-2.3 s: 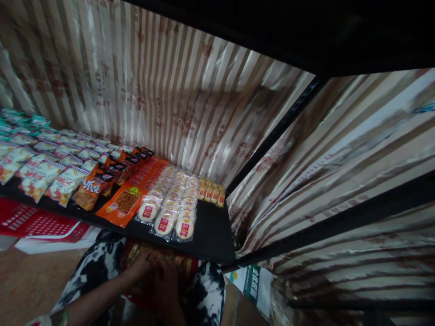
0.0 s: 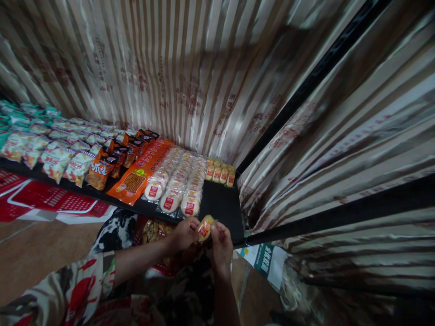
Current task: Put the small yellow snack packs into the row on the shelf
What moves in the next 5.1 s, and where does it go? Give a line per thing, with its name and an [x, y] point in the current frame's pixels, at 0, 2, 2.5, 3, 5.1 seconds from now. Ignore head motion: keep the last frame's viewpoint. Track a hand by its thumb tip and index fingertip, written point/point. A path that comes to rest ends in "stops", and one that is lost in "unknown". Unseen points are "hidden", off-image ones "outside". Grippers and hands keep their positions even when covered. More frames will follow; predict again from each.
small yellow snack pack: [205, 228] [227, 198] [230, 191] [230, 179] [240, 175]
left hand: [202, 236]/[200, 230] [224, 202]/[228, 203] [229, 196]/[231, 196] [227, 181]/[227, 180] unknown
right hand: [213, 226]/[216, 223] [225, 204]/[230, 198] [227, 198]/[234, 191] [227, 187]/[234, 183] [221, 186]/[225, 180]

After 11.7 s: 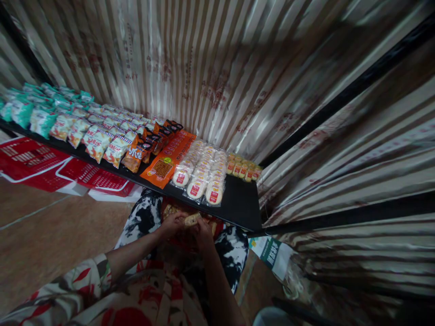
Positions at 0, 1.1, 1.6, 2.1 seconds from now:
small yellow snack pack: [192, 219] [204, 223] [208, 224] [212, 223]
left hand: [184, 224]/[188, 218] [197, 226]/[208, 220] [203, 224]/[208, 218] [205, 223]/[204, 222]
right hand: [192, 223]/[193, 220] [207, 228]/[208, 223] [210, 234]/[212, 222] [223, 223]/[218, 220]

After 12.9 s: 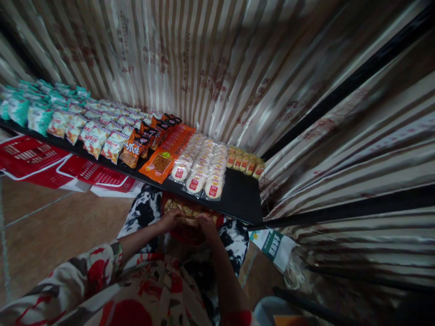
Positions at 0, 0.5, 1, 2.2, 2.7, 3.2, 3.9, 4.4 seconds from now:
small yellow snack pack: [188, 221] [197, 221] [206, 219] [218, 218] [236, 201] [240, 190] [236, 174] [234, 167]
left hand: [178, 221]/[184, 218] [188, 226]/[190, 224] [199, 222]/[199, 222] [223, 204]/[223, 209] [233, 203]/[238, 196] [233, 205]/[240, 193] [233, 188]/[235, 180] [232, 180]/[236, 175]
right hand: [199, 220]/[195, 219] [203, 217]/[204, 217] [214, 211]/[213, 214] [222, 220]/[216, 213] [236, 206]/[234, 201] [238, 195]/[239, 192] [237, 179]/[236, 177] [236, 172]/[234, 171]

